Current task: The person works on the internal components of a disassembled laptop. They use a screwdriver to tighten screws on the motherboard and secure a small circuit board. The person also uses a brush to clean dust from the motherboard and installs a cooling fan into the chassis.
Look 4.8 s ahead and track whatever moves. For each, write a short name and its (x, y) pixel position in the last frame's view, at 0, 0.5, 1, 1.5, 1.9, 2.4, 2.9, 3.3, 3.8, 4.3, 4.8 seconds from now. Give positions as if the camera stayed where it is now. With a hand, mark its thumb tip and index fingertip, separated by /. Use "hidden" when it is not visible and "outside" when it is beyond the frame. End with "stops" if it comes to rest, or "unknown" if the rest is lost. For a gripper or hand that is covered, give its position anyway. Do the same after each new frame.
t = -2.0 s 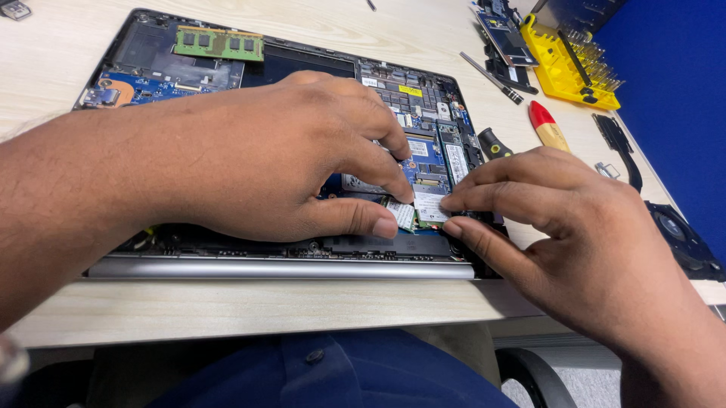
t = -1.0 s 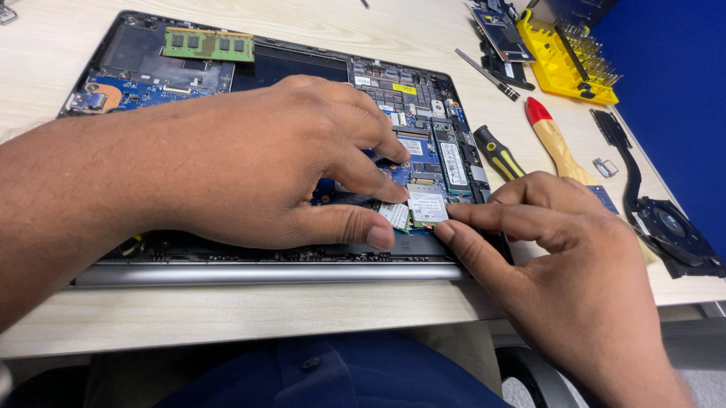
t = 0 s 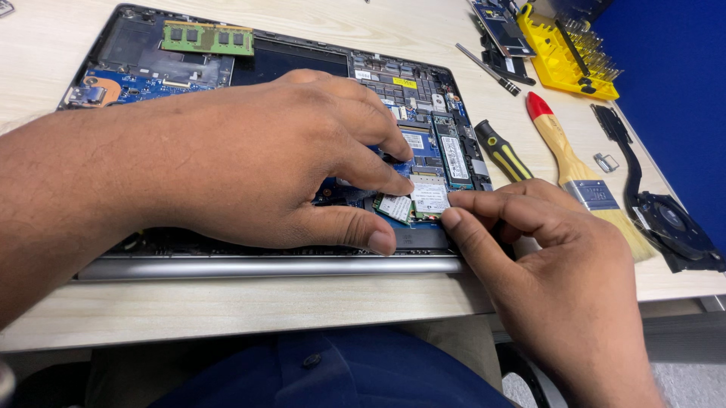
larger wireless card with white label: (429, 195) (431, 197) (421, 195) (408, 193) (408, 194) (407, 194) (406, 195) (411, 203) stops
left hand: (384, 251)/(391, 193) (385, 253)/(388, 186) (404, 206)/(392, 158) (387, 208)/(375, 157) (392, 212)/(379, 157) (380, 209)/(372, 162) (379, 217)/(365, 162) (382, 228)/(356, 176) (388, 230)/(359, 182) (388, 229)/(347, 176) (386, 230)/(338, 179)
right hand: (452, 222)/(459, 212) (452, 218)/(462, 171) (446, 217)/(441, 178) (434, 217)/(417, 174) (436, 224)/(419, 175) (439, 219)/(427, 170) (438, 217)/(427, 165) (445, 220)/(425, 175) (440, 218)/(423, 174) (440, 223)/(427, 171) (438, 229)/(424, 166)

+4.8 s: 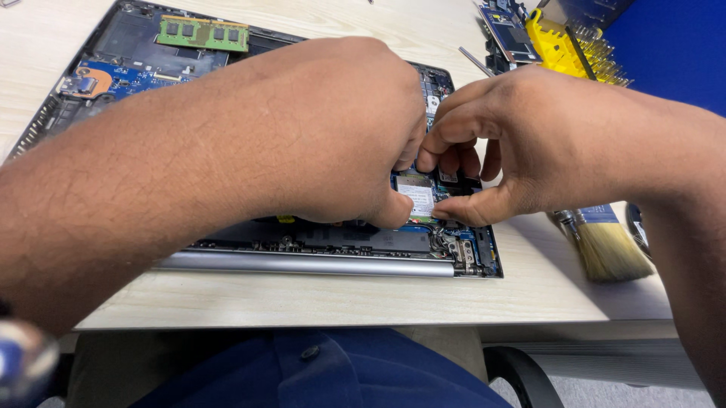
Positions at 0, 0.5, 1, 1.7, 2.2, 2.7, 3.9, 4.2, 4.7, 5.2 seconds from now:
larger wireless card with white label: (415, 197) (416, 194) (422, 180) stops
small Wi-Fi card with white label: hidden hidden (382, 190) (377, 192) (380, 192) (373, 201) stops
left hand: (393, 219)/(346, 165) (391, 224)/(343, 169) (345, 137)/(333, 111) (347, 225)/(326, 183) (347, 222)/(325, 182) (350, 223)/(327, 187) (349, 222)/(327, 188) (345, 212)/(328, 192) (336, 200)/(319, 181) (346, 205)/(325, 185)
right hand: (445, 220)/(433, 157) (448, 218)/(431, 156) (439, 163)/(440, 141) (392, 213)/(398, 194) (396, 215)/(395, 181) (398, 223)/(382, 199) (392, 215)/(380, 193) (397, 216)/(387, 186) (405, 219)/(393, 192) (397, 222)/(384, 195)

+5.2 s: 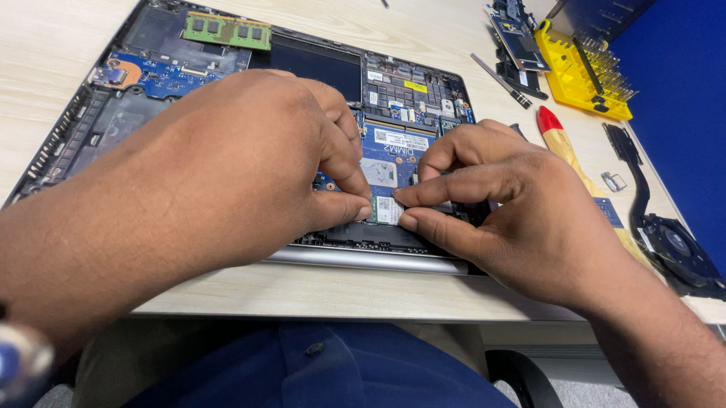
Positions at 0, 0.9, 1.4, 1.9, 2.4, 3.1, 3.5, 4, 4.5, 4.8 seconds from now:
left hand: (362, 211)/(342, 190) (366, 201)/(351, 181) (273, 41)/(251, 30) (274, 42)/(249, 49) (266, 31)/(242, 43) (269, 40)/(243, 47) (273, 37)/(247, 42) (285, 65)/(254, 52) (295, 79)/(268, 70) (294, 77)/(265, 72)
right hand: (412, 229)/(399, 202) (377, 179)/(375, 170) outside outside outside outside outside (358, 98)/(369, 101) (330, 125)/(337, 123) (332, 118)/(338, 117)

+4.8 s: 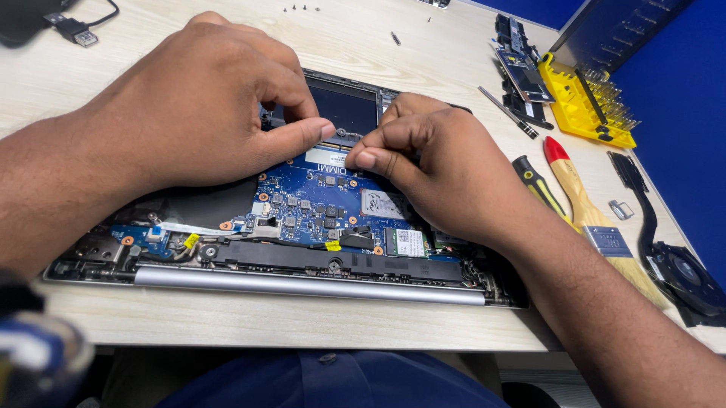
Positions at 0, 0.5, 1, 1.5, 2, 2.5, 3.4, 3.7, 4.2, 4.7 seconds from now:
yellow and black screwdriver: (549, 201) (549, 201) (549, 201) (613, 87) (456, 154) (473, 148) (520, 138) (511, 144) stops
tiny screw: hidden (341, 161) (341, 161) hidden hidden hidden (383, 145) (375, 126) stops
left hand: (321, 129)/(294, 124) (320, 133)/(299, 125) (320, 134)/(297, 126) (326, 168)/(320, 148) (328, 175)/(318, 153) (338, 162)/(328, 149) (375, 169)/(359, 146) (373, 148)/(357, 122) (378, 144)/(362, 120) (385, 148)/(367, 129)
right hand: (355, 164)/(359, 162) (500, 93)/(496, 90) (586, 192)/(597, 188) (581, 77)/(573, 74) (438, 150)/(453, 142) (474, 127)/(476, 129) (558, 121)/(540, 112) (539, 135)/(538, 126) (534, 136)/(534, 120) (535, 130)/(536, 127)

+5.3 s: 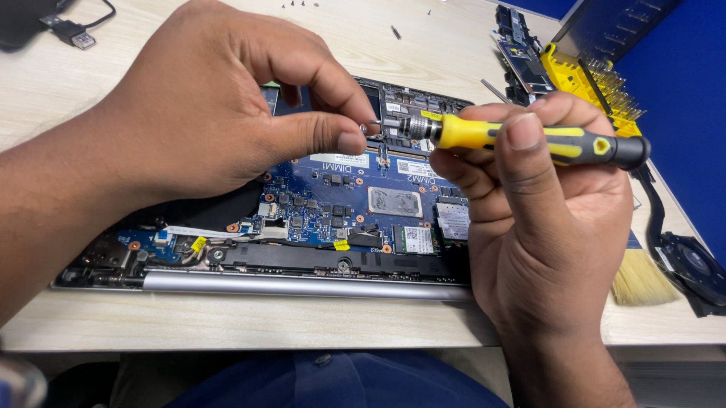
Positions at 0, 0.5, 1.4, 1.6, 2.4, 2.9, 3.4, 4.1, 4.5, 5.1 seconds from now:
yellow and black screwdriver: (503, 137) (493, 149) (480, 134) (476, 132) (482, 109) (484, 110) (501, 117) (540, 172) (537, 171) (529, 173)
tiny screw: (365, 128) (361, 142) (356, 154) (356, 158) (362, 165) (361, 165) (378, 168) (441, 234) (439, 234) (435, 235)
left hand: (361, 145)/(355, 129) (358, 158)/(349, 144) (356, 158)/(350, 149) (360, 165)/(352, 153) (365, 175)/(357, 161) (364, 175)/(355, 160) (364, 174)/(359, 153) (377, 295)/(400, 220) (395, 302)/(401, 240) (394, 315)/(396, 236)
right hand: (531, 121)/(533, 121) (508, 133)/(518, 121) (488, 136)/(539, 64) (483, 116)/(558, 40) (506, 101)/(595, 38) (501, 106)/(611, 39) (522, 107)/(622, 60) (552, 163)/(653, 107) (544, 160)/(651, 93) (531, 163)/(642, 95)

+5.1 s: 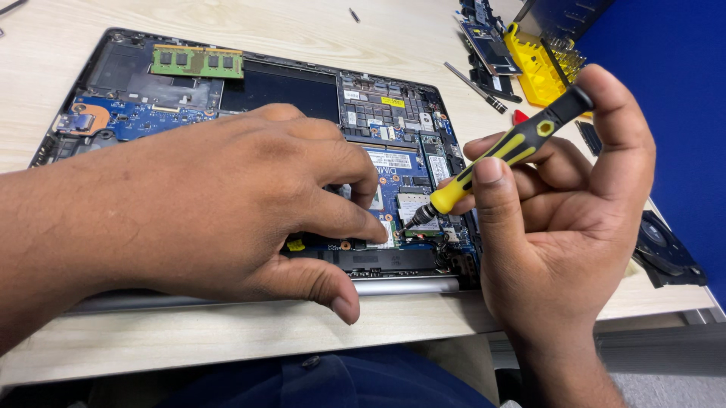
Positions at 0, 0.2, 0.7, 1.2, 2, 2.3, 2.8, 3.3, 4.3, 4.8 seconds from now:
yellow and black screwdriver: (489, 168) (488, 167) (480, 165) (462, 150) (465, 155) (461, 149) (465, 162) stops
left hand: (351, 325)/(357, 238) (352, 327)/(358, 238) (351, 324)/(357, 235) (348, 320)/(361, 237) (331, 326)/(364, 228) (334, 329)/(364, 232) (334, 333)/(362, 235) (336, 331)/(362, 233) stops
right hand: (489, 158)/(598, 83) (485, 157)/(593, 87) (464, 164)/(586, 80) (490, 134)/(542, 50) (458, 126)/(543, 79) (480, 134)/(543, 93) (455, 137)/(542, 87) (449, 139)/(546, 83) (498, 141)/(570, 112) (485, 149)/(566, 109)

